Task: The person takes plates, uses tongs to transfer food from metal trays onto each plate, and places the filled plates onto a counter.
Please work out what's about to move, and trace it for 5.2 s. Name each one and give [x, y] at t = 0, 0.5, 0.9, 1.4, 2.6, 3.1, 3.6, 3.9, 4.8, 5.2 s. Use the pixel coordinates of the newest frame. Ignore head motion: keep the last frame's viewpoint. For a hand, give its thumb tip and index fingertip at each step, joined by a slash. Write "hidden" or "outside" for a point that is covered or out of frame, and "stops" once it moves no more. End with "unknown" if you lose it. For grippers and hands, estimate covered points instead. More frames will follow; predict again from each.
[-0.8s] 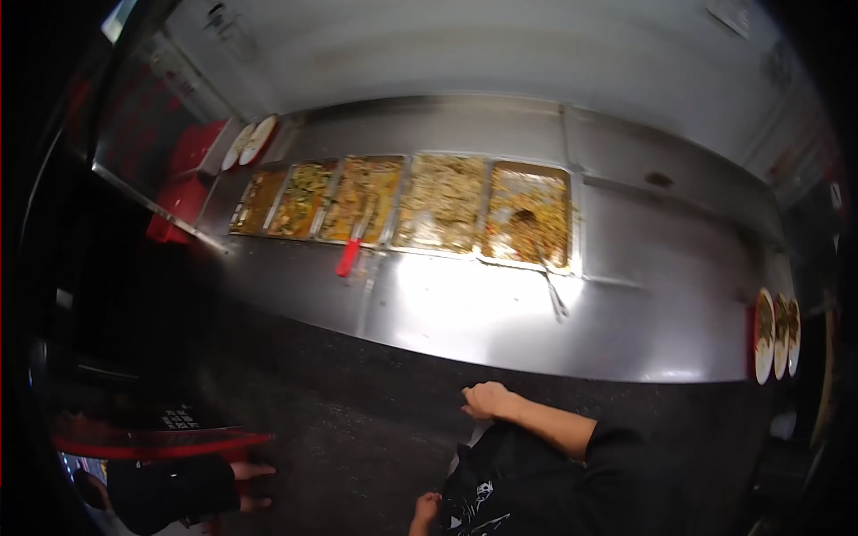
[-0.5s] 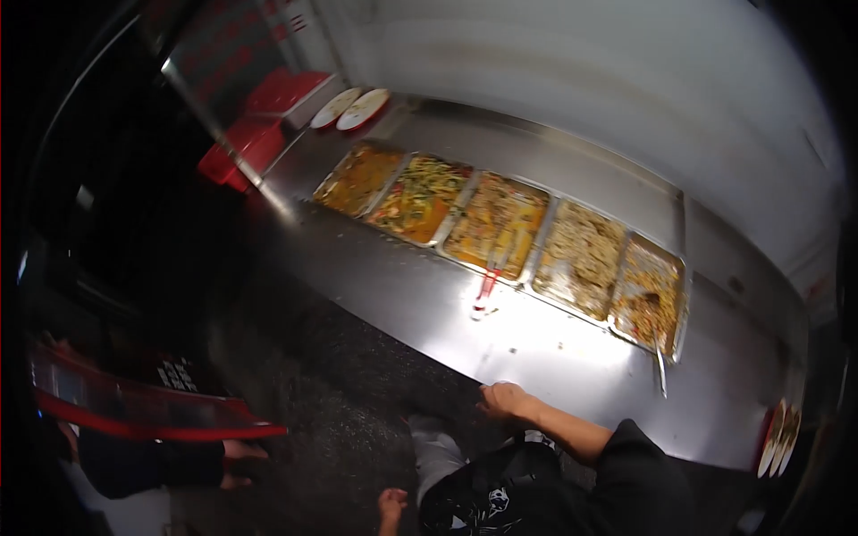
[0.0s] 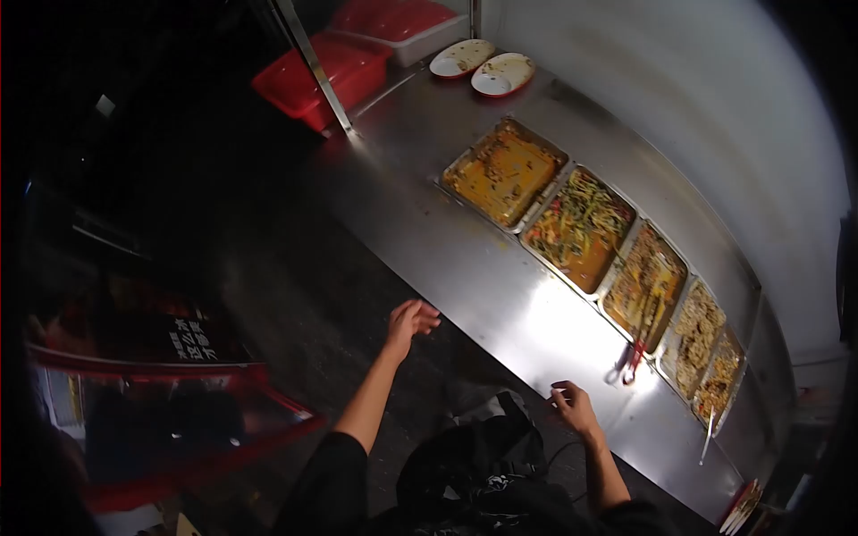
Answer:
oval white plate with red rim: [503, 74] [503, 74] [506, 77] [500, 72] [605, 381] [662, 386] stops
metal tongs with red handles: [642, 335] [642, 335] [642, 335] [642, 335] [701, 381] [702, 396] [705, 394] [712, 392] [694, 409] [693, 436]
portion of lotus root slices: hidden hidden hidden hidden hidden hidden hidden hidden [702, 377] [684, 376]
left hand: [418, 302]/[430, 311] [447, 101]/[453, 113] [475, 82]/[473, 88] [478, 78]/[487, 78] [559, 442]/[576, 403] [633, 436]/[645, 399] [639, 425]/[650, 390] [642, 424]/[653, 390] [638, 423]/[647, 395] [636, 423]/[645, 395]
right hand: [554, 391]/[553, 390] [517, 316]/[519, 314] [482, 337]/[484, 340] [497, 348]/[501, 347] [684, 410]/[684, 407] [695, 417]/[691, 417] [705, 409]/[695, 415] [711, 412]/[703, 414] [695, 440]/[689, 438] [701, 447]/[687, 453]

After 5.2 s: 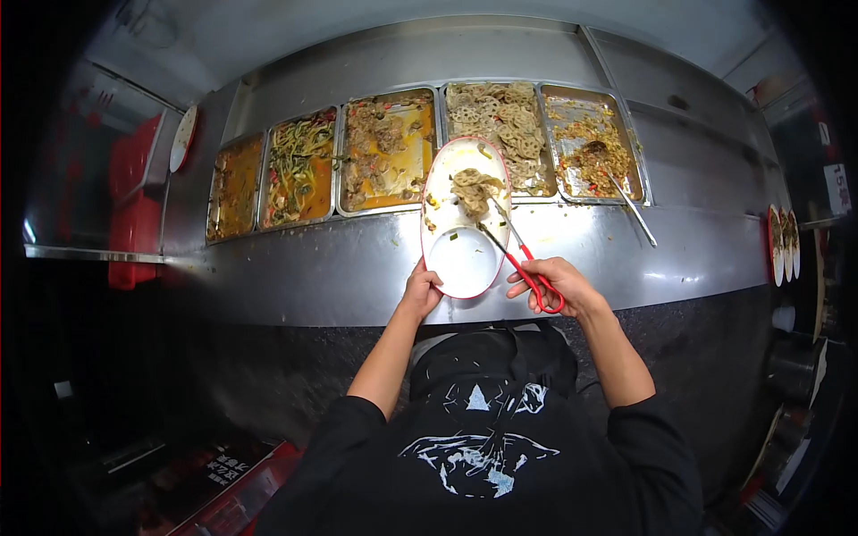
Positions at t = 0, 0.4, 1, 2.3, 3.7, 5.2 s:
metal tongs with red handles: [516, 252] [576, 212] [537, 184] [551, 181] [539, 168] [529, 186]
portion of lotus root slices: hidden hidden hidden [531, 138] [476, 171] [476, 182]
right hand: [531, 261]/[518, 279] [582, 236]/[582, 243] [537, 202]/[539, 216] [546, 212]/[559, 221] [549, 195]/[559, 202] [548, 226]/[556, 226]

